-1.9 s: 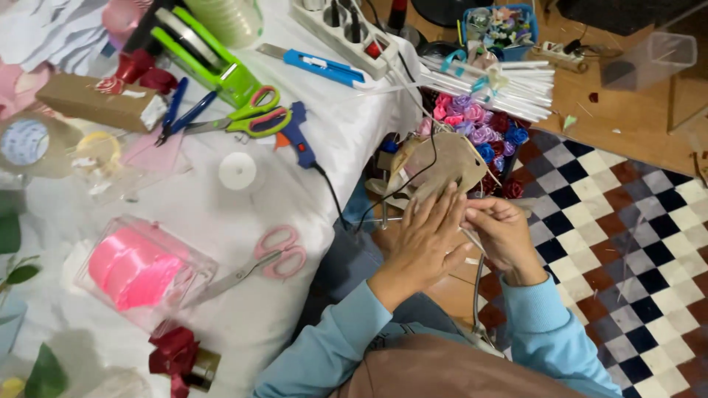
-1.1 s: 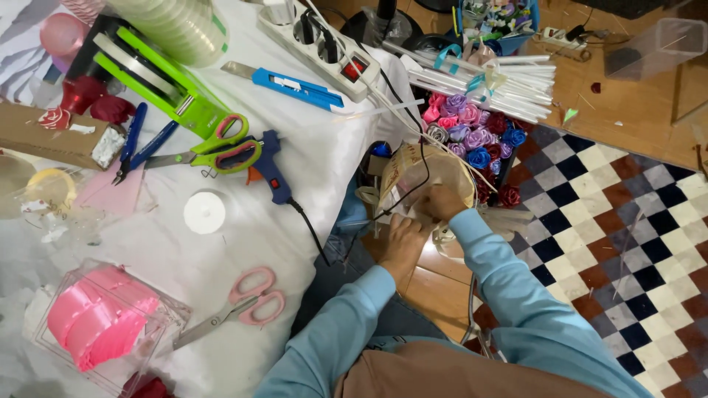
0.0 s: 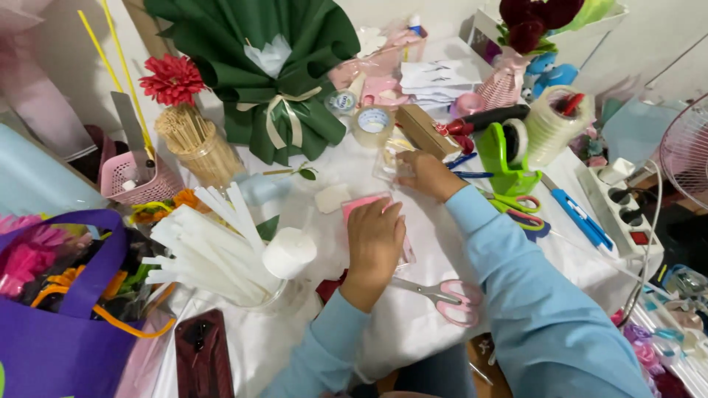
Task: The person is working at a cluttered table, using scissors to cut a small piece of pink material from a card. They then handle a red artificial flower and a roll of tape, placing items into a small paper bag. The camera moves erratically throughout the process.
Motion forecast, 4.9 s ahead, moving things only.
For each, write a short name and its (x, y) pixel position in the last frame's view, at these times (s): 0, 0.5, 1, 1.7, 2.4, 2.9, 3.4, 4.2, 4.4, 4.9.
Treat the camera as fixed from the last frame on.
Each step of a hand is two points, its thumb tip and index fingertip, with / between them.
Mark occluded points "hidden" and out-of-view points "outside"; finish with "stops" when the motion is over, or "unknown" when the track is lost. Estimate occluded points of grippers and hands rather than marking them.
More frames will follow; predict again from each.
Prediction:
left hand: (402, 212)/(400, 204) (384, 174)/(383, 168) stops
right hand: (397, 179)/(395, 156) (410, 166)/(408, 165) (391, 176)/(390, 173) (402, 152)/(401, 148) (395, 162)/(391, 159) (397, 163)/(391, 157) (399, 165)/(394, 162) (454, 96)/(449, 90) (439, 126)/(443, 109) (448, 117)/(451, 103)

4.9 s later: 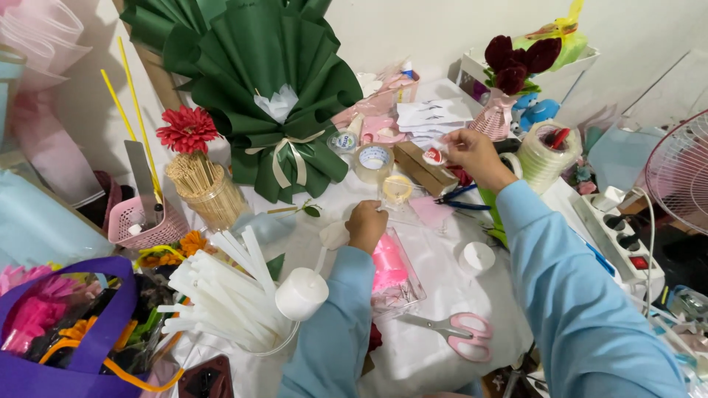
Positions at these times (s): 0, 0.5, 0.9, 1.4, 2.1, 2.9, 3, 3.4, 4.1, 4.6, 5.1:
beige plastic bag: hidden (550, 367) (550, 367) (550, 367) (550, 367) (550, 367) (550, 367) (550, 367) (550, 367) outside (558, 388)
pink paper scrap: (429, 211) (423, 212) (422, 211) (424, 210) (389, 201) (421, 169) (425, 170) (496, 191) outside outside outside
left hand: (380, 212)/(379, 205) (402, 216)/(399, 209) (397, 222)/(398, 207) (380, 213)/(388, 196) (384, 209)/(387, 203) (385, 210)/(380, 201) (383, 208)/(379, 200) (438, 191)/(440, 174) outside/(642, 392) outside outside
right hand: (441, 152)/(443, 140) (439, 221)/(427, 206) (428, 220)/(422, 215) (431, 227)/(423, 216) (393, 206)/(386, 196) (422, 178)/(423, 171) (430, 170)/(428, 163) (505, 194)/(507, 185) outside outside (611, 396)/(604, 389)

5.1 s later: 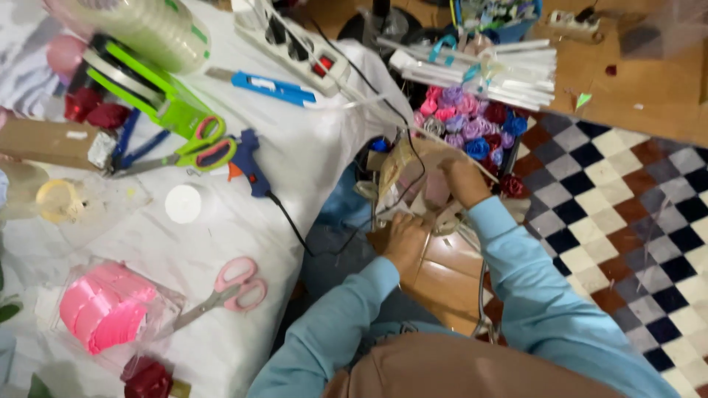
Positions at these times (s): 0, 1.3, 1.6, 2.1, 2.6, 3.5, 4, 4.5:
beige plastic bag: (418, 182) (400, 191) stops
blue glue gun: (248, 164) (248, 164) (248, 164) (245, 168) (186, 147) (220, 184) stops
small white paper strip: hidden hidden hidden hidden hidden (96, 215) (364, 114) hidden
left hand: (428, 232)/(430, 227) (79, 351)/(84, 330) outside (83, 333)/(94, 309) (173, 197)/(157, 192) (34, 249)/(14, 244) (181, 183)/(181, 166) (421, 214)/(430, 188)
right hand: (442, 168)/(437, 164) (156, 251)/(113, 222) (160, 295)/(104, 262) (230, 202)/(262, 176) (194, 153)/(218, 164) (162, 176)/(181, 167) (374, 114)/(381, 102) (444, 209)/(443, 190)

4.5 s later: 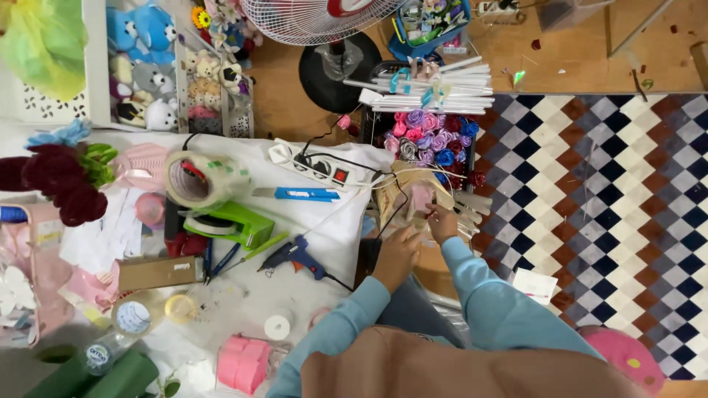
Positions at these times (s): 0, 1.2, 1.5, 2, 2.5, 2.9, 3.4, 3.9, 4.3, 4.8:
long brown cardboard box: (159, 272) (159, 272) (159, 272) (161, 270) (164, 264) (133, 290) (164, 269) stops
left hand: (422, 245)/(424, 230) (236, 386)/(230, 378) outside/(225, 395) outside outside outside outside outside outside outside
right hand: (429, 217)/(426, 204) (231, 285)/(222, 286) (210, 292)/(205, 290) (187, 290)/(159, 265) (185, 282)/(150, 255) (148, 310)/(102, 296) (185, 366)/(170, 369) outside outside outside

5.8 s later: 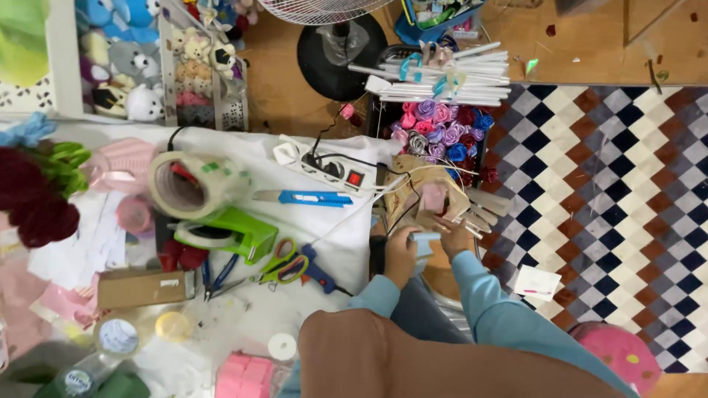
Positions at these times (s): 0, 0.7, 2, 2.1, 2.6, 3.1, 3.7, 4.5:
beige plastic bag: (426, 197) (456, 200) (385, 286) (361, 303) (283, 299) (284, 322) (277, 348) (260, 332)
light blue paper scrap: (420, 248) hidden (249, 368) stops
left hand: (413, 237)/(421, 228) (439, 204)/(443, 196) outside/(300, 395) outside outside outside outside outside
right hand: (437, 228)/(432, 214) (475, 215)/(479, 208) (419, 312)/(403, 288) (339, 339)/(322, 315) (265, 382)/(245, 379) outside outside outside

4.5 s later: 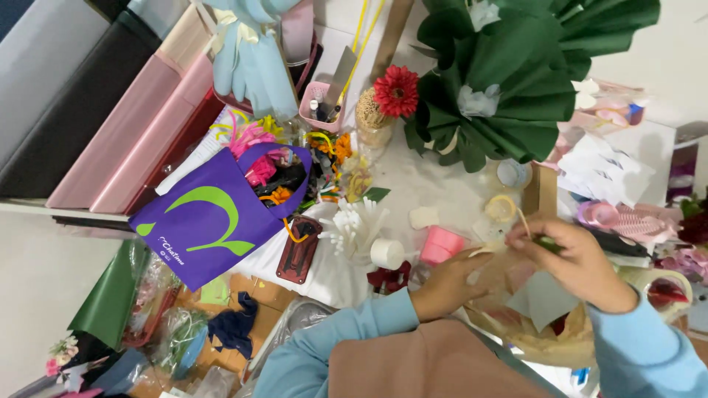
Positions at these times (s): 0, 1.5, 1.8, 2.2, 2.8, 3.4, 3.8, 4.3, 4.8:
beige plastic bag: (531, 304) (525, 317) (520, 307) (527, 293) (543, 286) (546, 274) (550, 275) (555, 274) (556, 287)
pink vase with dark red flowers: (664, 224) (664, 224) (664, 224) (688, 223) outside (693, 125) outside stops
stack of white papers: (603, 171) (603, 171) (603, 171) (603, 171) (603, 171) (603, 171) (604, 169) (584, 180) (697, 177)
left hand: (493, 291)/(493, 254) (459, 274)/(487, 270) (459, 265)/(465, 270) (456, 265)/(482, 261) (474, 259)/(500, 256) (480, 259)/(505, 259) (478, 257)/(508, 253) (481, 252)/(508, 252) (498, 262)/(513, 254)
right hand: (518, 245)/(510, 240) (672, 325)/(690, 320) (645, 237)/(674, 236) (653, 210)/(672, 219) outside (661, 130)/(681, 131) (645, 163)/(649, 154) (600, 186)/(608, 158) outside

